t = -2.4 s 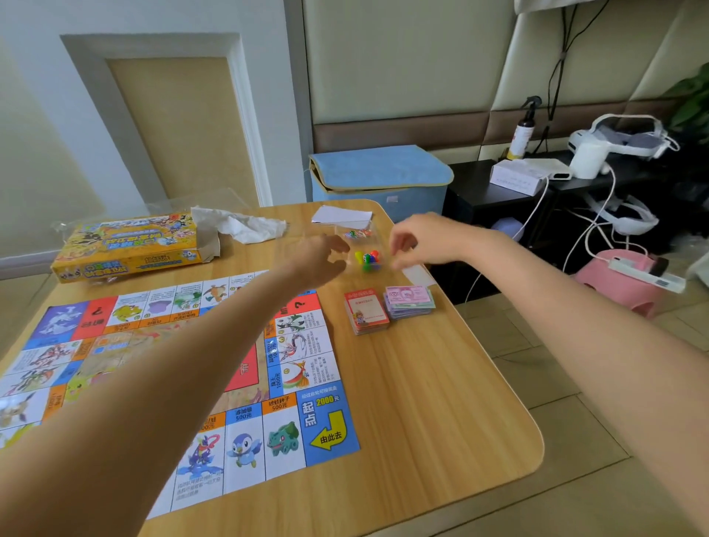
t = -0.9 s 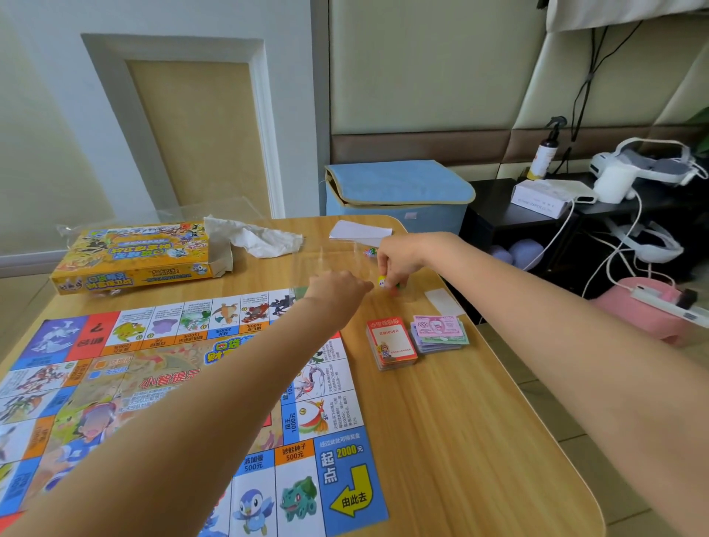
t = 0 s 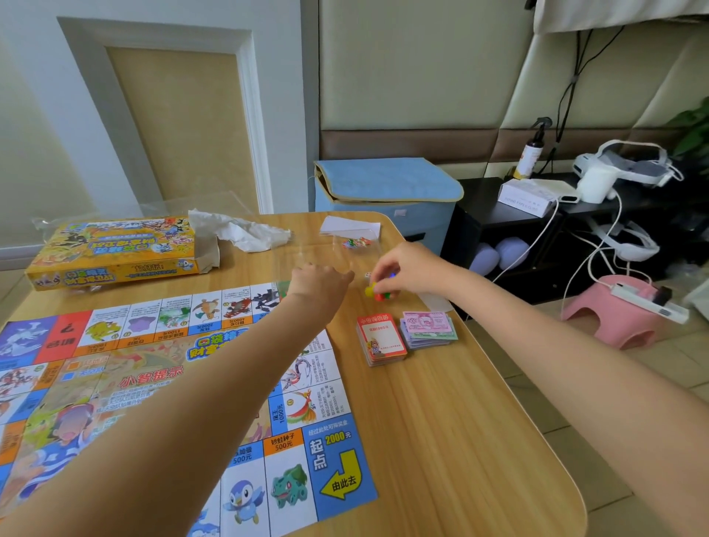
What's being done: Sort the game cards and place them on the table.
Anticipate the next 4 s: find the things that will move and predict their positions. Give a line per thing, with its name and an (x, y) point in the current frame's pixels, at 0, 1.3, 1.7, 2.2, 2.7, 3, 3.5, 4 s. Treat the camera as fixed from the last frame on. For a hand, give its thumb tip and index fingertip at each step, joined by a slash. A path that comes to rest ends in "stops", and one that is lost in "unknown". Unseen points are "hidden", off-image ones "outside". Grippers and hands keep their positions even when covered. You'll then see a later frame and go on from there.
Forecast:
colorful pawns and die: (379, 291) (363, 306) stops
small white paper slip: (436, 302) (436, 302) (433, 298) (430, 289) (424, 320) (430, 289) (409, 249) (350, 221)
left hand: (325, 287)/(349, 262) (325, 283)/(348, 261) (363, 273)/(372, 259) (429, 333)/(413, 283) (430, 334)/(412, 276) (432, 318)/(403, 267) (390, 272)/(383, 247) (316, 250)/(321, 233)
right hand: (369, 290)/(370, 287) (366, 287)/(366, 287) (421, 289)/(444, 292) (438, 295)/(443, 293) (429, 322)/(429, 320) (435, 282)/(432, 284) (420, 250)/(418, 243) (368, 213)/(371, 209)

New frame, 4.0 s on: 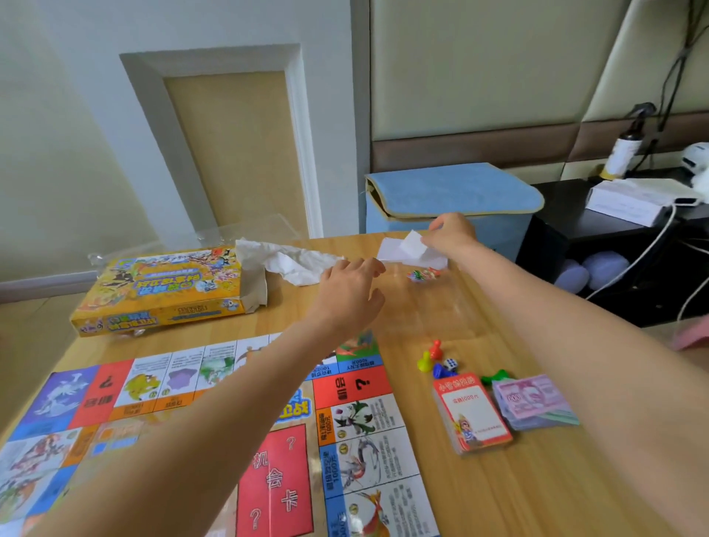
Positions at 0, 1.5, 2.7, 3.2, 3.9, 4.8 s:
bunch of small colorful game tokens: (424, 275) (420, 267) (499, 348) (496, 359) stops
deck of game cards: (471, 412) (471, 412) (471, 412) (471, 412) (477, 420) (460, 422)
stack of play money: (534, 401) (534, 401) (534, 401) (534, 401) (538, 410) (592, 464)
left hand: (376, 286)/(380, 264) (394, 294)/(395, 289) (424, 323)/(445, 310) (436, 347)/(456, 333) (486, 448)/(497, 390) (407, 502)/(373, 409)
right hand: (435, 236)/(437, 230) (414, 272)/(411, 274) (489, 348)/(480, 338) (503, 322)/(481, 318) (561, 424)/(544, 396) (480, 460)/(450, 430)

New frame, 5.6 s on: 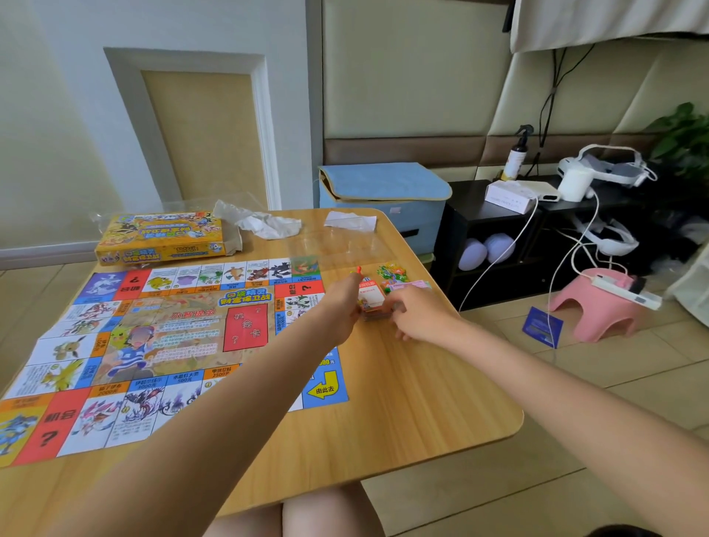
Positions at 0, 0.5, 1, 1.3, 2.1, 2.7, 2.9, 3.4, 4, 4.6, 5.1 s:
deck of game cards: (372, 297) (371, 299) (365, 298) (363, 307) (356, 292) (327, 322) (329, 326) (331, 326) (321, 320) (334, 320) (328, 310)
blue game card: hidden hidden hidden hidden (374, 330) (374, 331) (369, 325) (371, 321) (368, 336) (383, 357) (383, 357)
red game card: hidden hidden hidden hidden hidden hidden hidden hidden hidden (343, 317) (361, 304)
left hand: (360, 280)/(366, 292) (357, 273)/(366, 288) (360, 271)/(365, 291) (355, 277)/(353, 305) (354, 277)/(367, 286) (334, 305)/(341, 312) (329, 317)/(337, 318) (333, 316)/(337, 319) (324, 311)/(325, 306) (345, 315)/(340, 311) (349, 310)/(345, 298)
right hand: (401, 309)/(380, 307) (413, 308)/(392, 310) (384, 315)/(374, 299) (368, 306)/(368, 303) (366, 291)/(369, 293) (364, 341)/(365, 324) (376, 318)/(386, 334) (379, 294)/(375, 300) (368, 310)/(368, 304) (370, 325)/(371, 325) (364, 308)/(365, 305)

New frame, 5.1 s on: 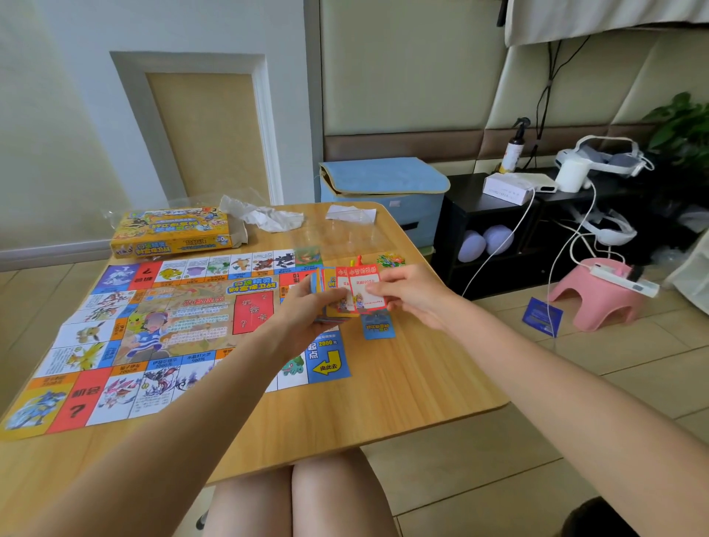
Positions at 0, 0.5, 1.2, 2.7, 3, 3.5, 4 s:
deck of game cards: (330, 295) (346, 288) (347, 305) (348, 298) (345, 289) (336, 293) (301, 280)
red game card: (361, 288) (378, 280) (397, 300) (383, 308) (387, 311) (365, 297) hidden
yellow game card: hidden (352, 286) (350, 305) (350, 299) (346, 289) (337, 293) (304, 280)
left hand: (350, 292)/(346, 281) (350, 282)/(354, 274) (358, 298)/(356, 293) (356, 291)/(355, 290) (351, 284)/(348, 283) (345, 285)/(341, 287) (306, 275)/(309, 273)
right hand: (364, 291)/(365, 289) (368, 278)/(373, 282) (393, 302)/(398, 285) (385, 303)/(397, 305) (386, 304)/(394, 308) (368, 302)/(373, 300) (338, 289)/(339, 279)

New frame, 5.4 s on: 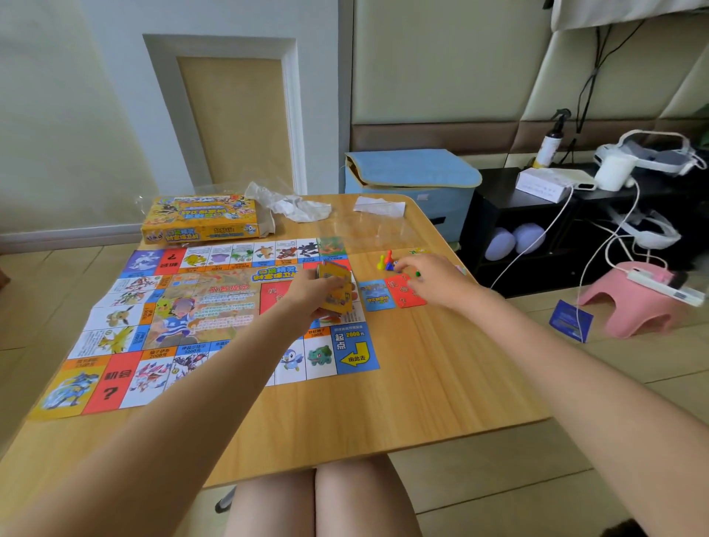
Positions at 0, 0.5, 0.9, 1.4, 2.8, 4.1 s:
deck of game cards: (336, 289) (357, 280) (350, 284) (344, 285) (345, 304) (353, 295)
yellow game card: (338, 288) (363, 278) (376, 273) (383, 277) (398, 337) (398, 337)
red game card: hidden hidden hidden hidden (371, 302) (403, 295)
blue game card: hidden hidden hidden hidden (349, 296) (372, 292)
left hand: (344, 279)/(344, 278) (370, 269)/(375, 273) (365, 280)/(367, 271) (362, 283)/(361, 276) (368, 299)/(368, 297) (367, 285)/(361, 286)
right hand: (407, 280)/(392, 268) (370, 278)/(377, 280) (378, 275)/(385, 276) (387, 282)/(382, 277) (379, 301)/(386, 301) (401, 279)/(402, 288)

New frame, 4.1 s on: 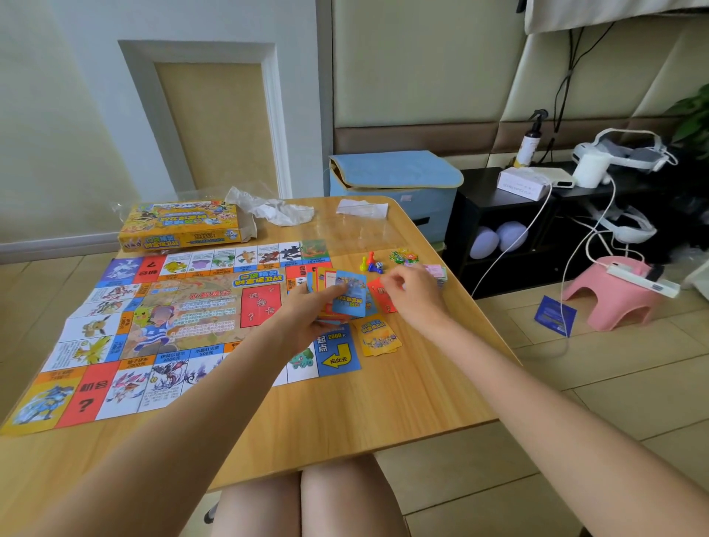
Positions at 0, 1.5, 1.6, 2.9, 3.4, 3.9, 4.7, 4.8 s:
blue game card: (350, 293) (364, 304) stops
red game card: hidden (358, 275) (382, 260) hidden (389, 298) (389, 298) (389, 298) hidden
yellow game card: hidden (333, 279) (331, 283) (371, 286) (385, 343) stops
pair of red game cards: hidden hidden hidden (336, 283) (338, 299) (358, 285) (366, 274) (368, 280)
left hand: (348, 286)/(342, 288) (341, 280)/(344, 279) (337, 279)/(341, 279) (335, 289)/(334, 289) (337, 300)/(332, 296) (340, 293)/(341, 287) (344, 279)/(344, 285) (352, 282)/(349, 285)
right hand: (381, 279)/(383, 288) (370, 270)/(370, 266) (398, 254)/(387, 252) (376, 295)/(380, 294) (379, 323)/(396, 324) (371, 288)/(376, 287) (369, 265)/(370, 268) (362, 279)/(369, 266)

